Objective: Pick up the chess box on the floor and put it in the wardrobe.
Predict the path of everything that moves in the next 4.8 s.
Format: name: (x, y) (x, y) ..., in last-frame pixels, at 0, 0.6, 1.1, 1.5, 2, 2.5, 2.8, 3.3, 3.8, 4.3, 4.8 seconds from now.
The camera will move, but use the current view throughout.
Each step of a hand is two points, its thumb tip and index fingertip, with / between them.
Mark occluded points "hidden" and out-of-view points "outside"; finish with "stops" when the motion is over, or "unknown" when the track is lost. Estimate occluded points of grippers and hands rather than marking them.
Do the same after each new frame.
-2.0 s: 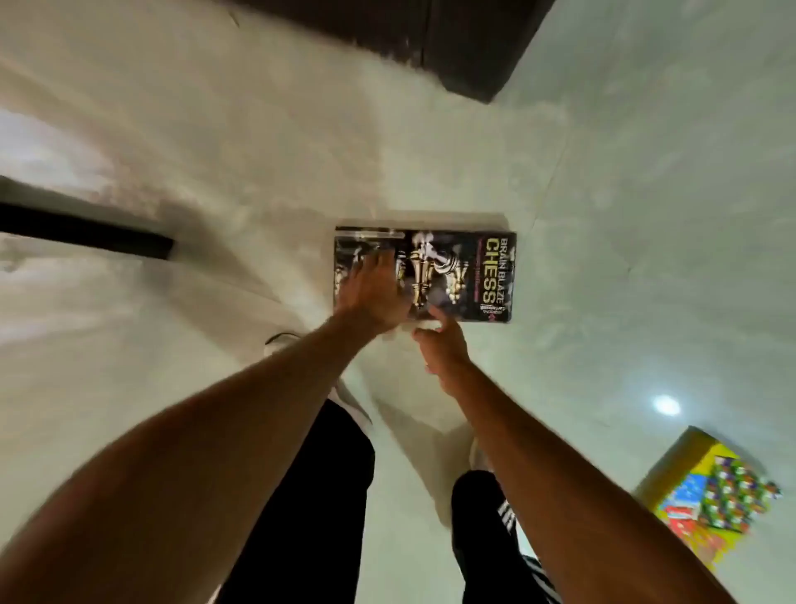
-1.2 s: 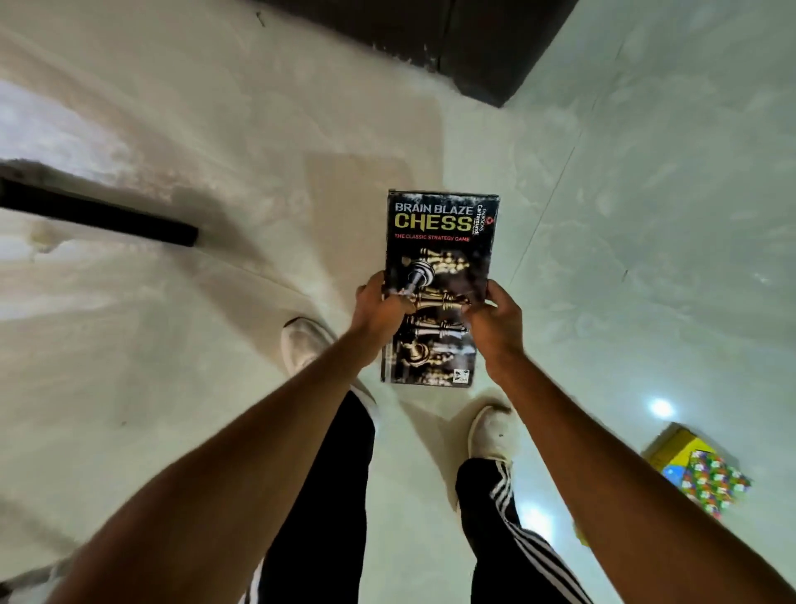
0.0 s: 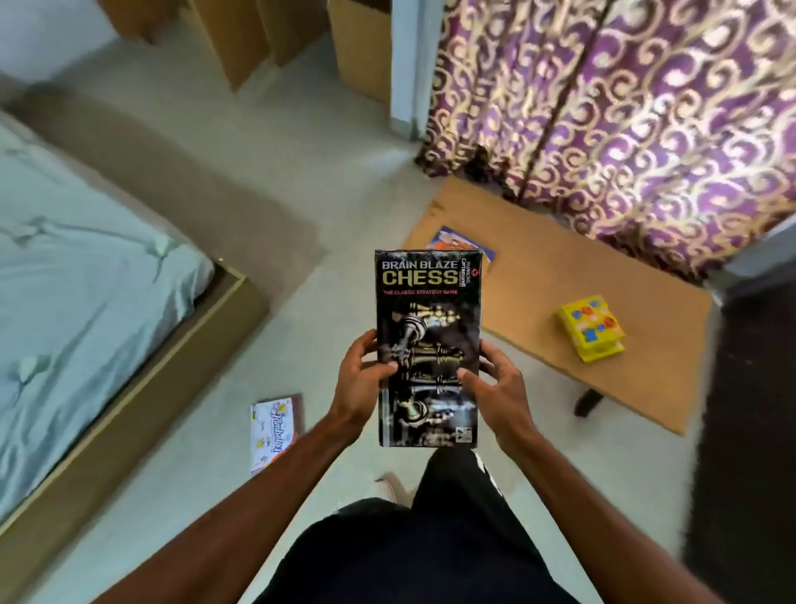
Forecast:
black chess box: (428, 350) (329, 211) (230, 114) (167, 50) outside outside outside outside outside outside outside
left hand: (391, 375)/(387, 338) (280, 156)/(266, 155) (163, 35)/(155, 13) outside outside outside outside outside outside outside outside
right hand: (460, 372)/(468, 339) (335, 155)/(330, 136) (215, 39)/(212, 30) outside outside outside outside outside outside stops

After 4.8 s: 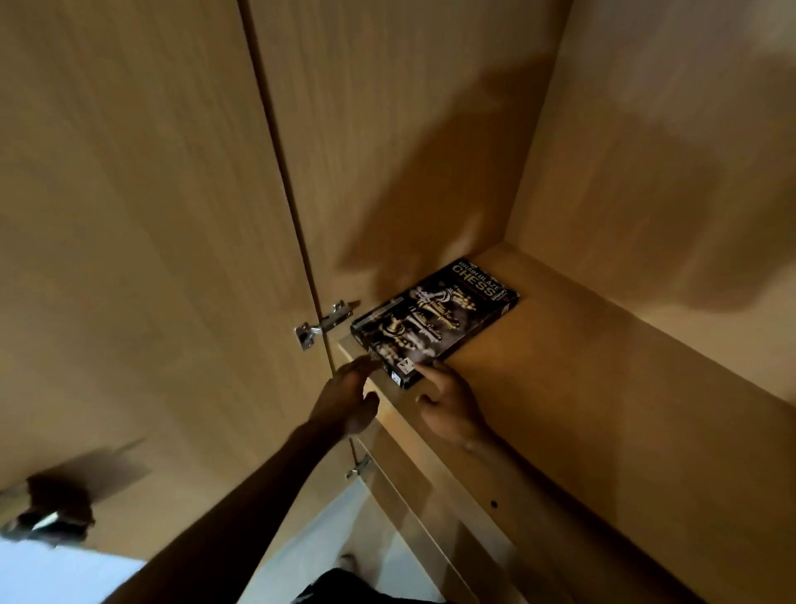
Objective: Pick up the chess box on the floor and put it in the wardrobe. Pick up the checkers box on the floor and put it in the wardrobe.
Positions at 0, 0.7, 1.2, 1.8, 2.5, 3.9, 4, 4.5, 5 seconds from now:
left hand: (372, 394)/(381, 355) outside unknown
right hand: (421, 398)/(415, 363) outside unknown

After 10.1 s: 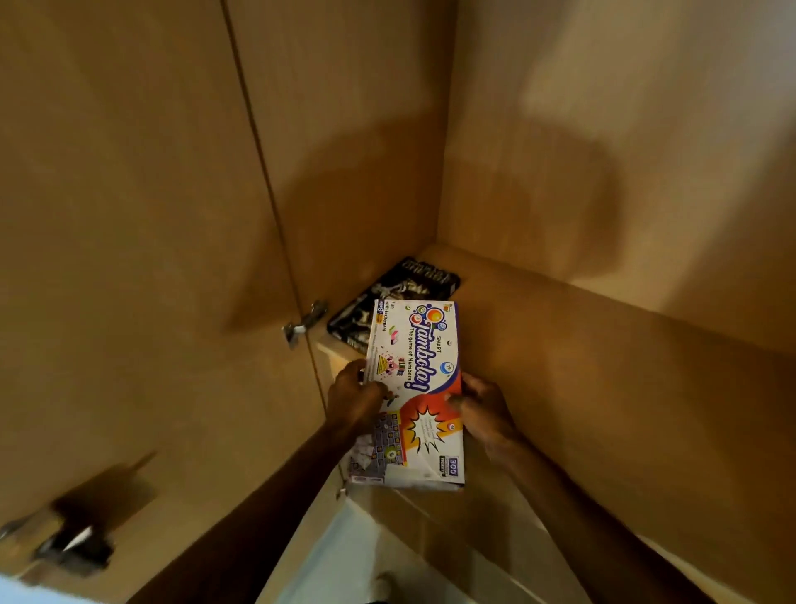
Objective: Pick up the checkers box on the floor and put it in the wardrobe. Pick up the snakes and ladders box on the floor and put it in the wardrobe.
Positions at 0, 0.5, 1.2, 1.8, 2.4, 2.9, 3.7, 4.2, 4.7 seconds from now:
white Tambola game box: (412, 390) (404, 330) (388, 306) (379, 300) (379, 300) hidden hidden hidden hidden
left hand: (385, 388)/(377, 363) (392, 360)/(389, 315) (348, 350)/(351, 300) (376, 434)/(370, 413) outside unknown
right hand: (441, 393)/(438, 375) (446, 321)/(442, 304) (404, 361)/(389, 320) (424, 399)/(409, 389) outside unknown

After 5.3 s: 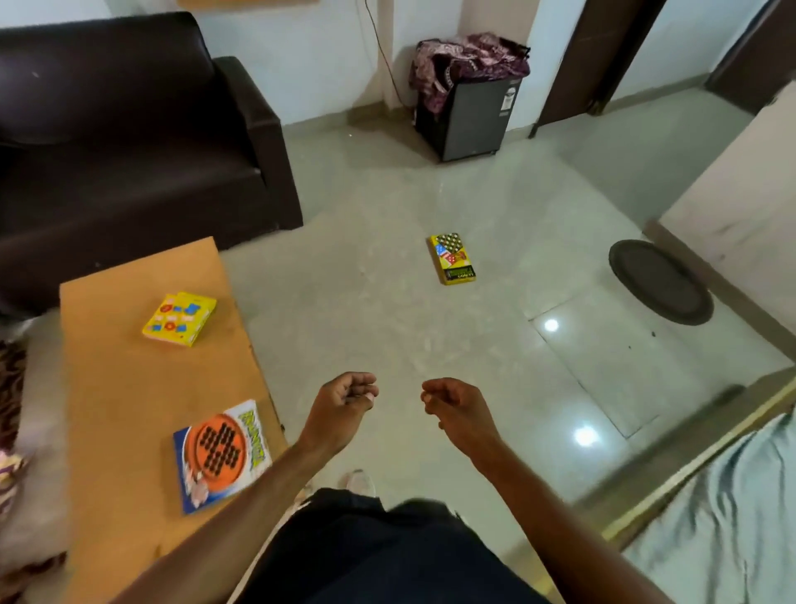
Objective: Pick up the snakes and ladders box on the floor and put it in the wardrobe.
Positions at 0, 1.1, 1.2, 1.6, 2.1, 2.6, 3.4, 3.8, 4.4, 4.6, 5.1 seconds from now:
yellow Ludo and snakes and ladders box: (451, 258) (451, 258) (451, 258) (451, 258) (453, 258) (444, 261) (516, 176) (504, 169) (466, 291) (461, 351) outside
left hand: (368, 401)/(377, 383) (445, 114)/(454, 109) (447, 119)/(455, 118) (460, 198)/(462, 203) (450, 240)/(460, 242) (441, 245)/(445, 247) (508, 149)/(520, 149) (501, 124)/(518, 133) (476, 240)/(510, 254) (480, 297)/(515, 321) outside
right hand: (427, 397)/(423, 390) (473, 133)/(472, 133) (475, 134)/(474, 139) (450, 216)/(452, 213) (444, 258)/(447, 258) (449, 259)/(451, 266) (515, 173)/(530, 181) (492, 163)/(506, 177) (436, 279)/(441, 305) (427, 339)/(430, 368) outside

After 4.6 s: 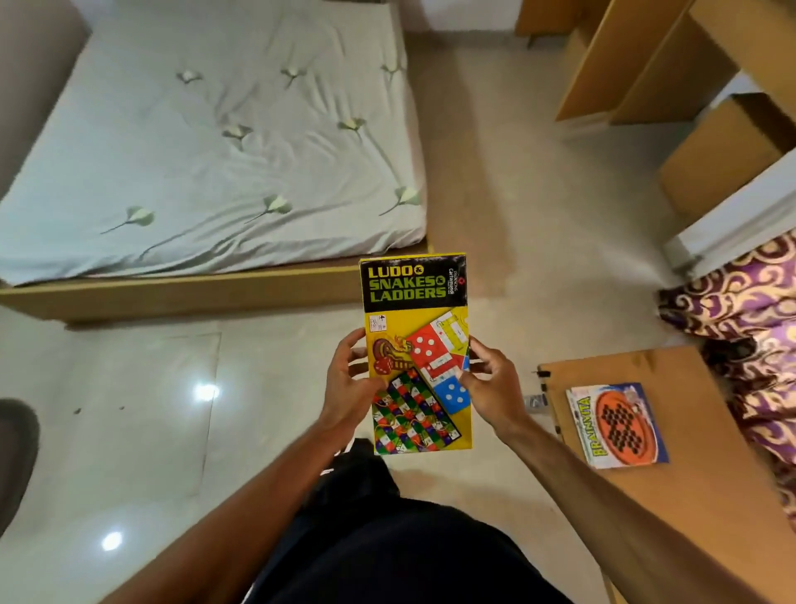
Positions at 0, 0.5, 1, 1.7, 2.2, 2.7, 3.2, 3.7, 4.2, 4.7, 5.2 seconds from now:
yellow Ludo and snakes and ladders box: (418, 354) (508, 167) (572, 46) outside outside outside outside outside outside outside outside
left hand: (388, 379)/(370, 333) (477, 182)/(472, 149) (555, 50)/(550, 26) outside outside outside outside outside outside outside outside
right hand: (459, 367)/(466, 337) (537, 189)/(546, 177) (591, 70)/(598, 63) outside outside outside outside outside outside outside outside

